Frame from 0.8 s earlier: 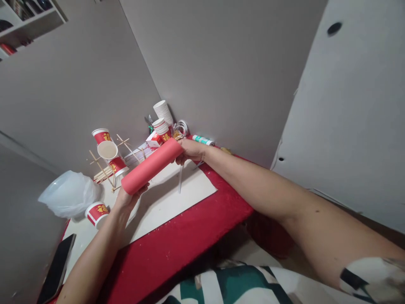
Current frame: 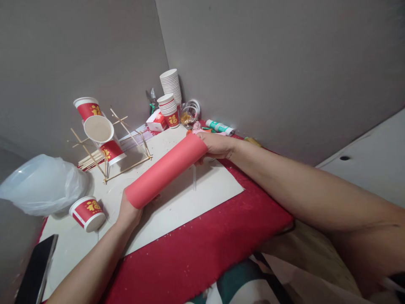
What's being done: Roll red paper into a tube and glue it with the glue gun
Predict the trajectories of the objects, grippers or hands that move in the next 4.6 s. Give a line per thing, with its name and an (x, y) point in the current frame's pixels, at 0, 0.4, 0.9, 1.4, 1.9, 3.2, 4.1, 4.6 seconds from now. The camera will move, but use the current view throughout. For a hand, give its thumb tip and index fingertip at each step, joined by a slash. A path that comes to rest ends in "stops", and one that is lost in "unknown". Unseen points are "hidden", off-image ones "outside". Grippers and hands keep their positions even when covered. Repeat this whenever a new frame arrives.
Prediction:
red paper sheet: (166, 171) (164, 170) (165, 162) (176, 148) (194, 115) (169, 166) (162, 173) (161, 173)
left hand: (153, 186)/(152, 187) (150, 186)/(148, 183) (140, 182)/(147, 179) (130, 178)/(146, 178) (136, 179)/(149, 180) (143, 188)/(147, 188) (146, 192)/(148, 191) (146, 192)/(146, 192)
right hand: (189, 158)/(190, 158) (188, 161)/(191, 162) (183, 160)/(184, 159) (184, 155)/(188, 153) (188, 147)/(200, 146) (186, 159)/(189, 158) (192, 162)/(190, 168) (186, 161)/(187, 166)

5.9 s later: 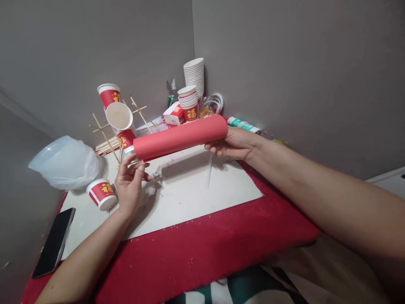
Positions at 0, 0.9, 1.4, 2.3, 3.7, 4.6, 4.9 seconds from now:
red paper sheet: (180, 138) (178, 155) (164, 142) (174, 148) (170, 146) (177, 156) (176, 158)
left hand: (145, 165)/(138, 156) (159, 180)/(159, 179) (148, 164)/(152, 168) (157, 167)/(158, 169) (153, 169)/(155, 169) (153, 202)/(134, 177) (163, 209)/(146, 185)
right hand: (203, 137)/(204, 138) (198, 146)/(197, 149) (202, 119)/(201, 137) (192, 147)/(197, 151) (194, 148)/(195, 149) (194, 168)/(197, 170) (193, 171)/(193, 172)

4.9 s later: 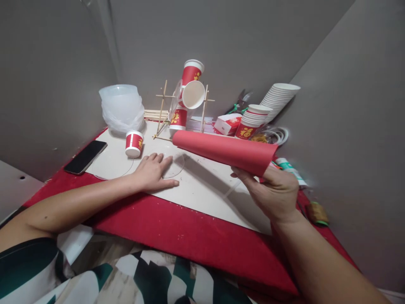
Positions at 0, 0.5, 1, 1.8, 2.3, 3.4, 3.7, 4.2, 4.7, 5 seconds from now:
red paper sheet: (225, 151) (220, 155) (215, 157) (210, 165) (202, 170) stops
clear plastic disc: (168, 164) (169, 166) (182, 170) (187, 176) stops
left hand: (178, 184)/(172, 158) (172, 175)/(165, 153) (184, 192)/(181, 175) (171, 168)/(175, 156) (169, 164)/(176, 154) (178, 181)/(184, 176) (178, 181)/(181, 177) (177, 180)/(177, 180) stops
right hand: (233, 170)/(232, 170) (229, 173)/(228, 176) (225, 174)/(225, 177) (221, 183)/(219, 187) (218, 192)/(220, 200) (214, 196)/(210, 187) (215, 194)/(211, 188) (214, 193)/(209, 188) (214, 194)/(208, 185) (213, 193)/(207, 183)

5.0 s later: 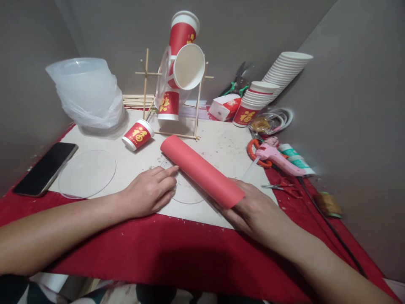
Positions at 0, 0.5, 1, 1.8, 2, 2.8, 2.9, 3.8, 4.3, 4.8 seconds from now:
red paper sheet: (202, 171) (202, 171) (201, 171) (200, 169) (200, 169) (199, 169) (199, 169) (198, 170) (199, 166) (222, 157)
left hand: (173, 191)/(173, 189) (174, 191)/(174, 189) (175, 192)/(177, 189) (174, 191)/(180, 184) (174, 191)/(180, 182) (174, 190)/(180, 182) (174, 191)/(179, 183) (174, 191)/(179, 186) (173, 193)/(183, 183) (164, 166)/(164, 156)
right hand: (220, 200)/(210, 188) (220, 200)/(211, 190) (218, 201)/(209, 189) (216, 201)/(208, 190) (216, 201)/(208, 189) (215, 201)/(208, 190) (215, 200)/(209, 189) (217, 201)/(209, 191) (221, 197)/(212, 193) (254, 176)/(257, 198)

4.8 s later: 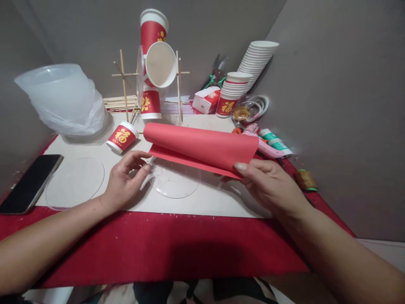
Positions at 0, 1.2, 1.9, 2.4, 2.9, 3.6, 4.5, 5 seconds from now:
red paper sheet: (202, 150) (193, 153) (194, 154) (185, 152) (184, 148) (187, 180) (175, 171) (171, 172)
left hand: (150, 166)/(149, 157) (155, 165)/(152, 174) (150, 159)/(153, 163) unknown
right hand: (232, 164)/(237, 184) (232, 157)/(228, 164) (238, 151)/(223, 162) (226, 162)/(222, 138) (235, 161)/(232, 154) (282, 173)/(239, 162) (229, 189)/(219, 176) (224, 193)/(218, 189)

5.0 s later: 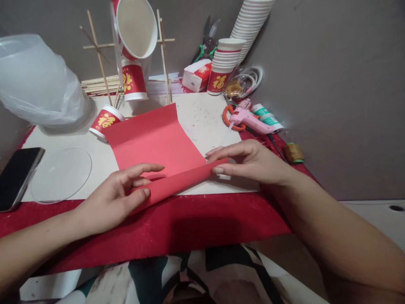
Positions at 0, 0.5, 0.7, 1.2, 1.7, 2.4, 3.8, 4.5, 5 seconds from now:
red paper sheet: (158, 156) (161, 157) (161, 156) (156, 154) (154, 150) (155, 148) stops
left hand: (156, 193)/(166, 172) (156, 182)/(163, 173) (156, 182)/(162, 173) (155, 183)/(162, 175) (165, 204)/(162, 178) (160, 196)/(164, 179) (160, 177)/(162, 170) (156, 175)/(157, 164) (151, 173)/(154, 163)
right hand: (211, 172)/(207, 169) (203, 164)/(197, 155) (205, 165)/(197, 145) (195, 182)/(181, 175) (194, 184)/(181, 176) (198, 181)/(185, 168) (195, 178)/(181, 171) (191, 173)/(179, 157) (191, 169)/(181, 156)

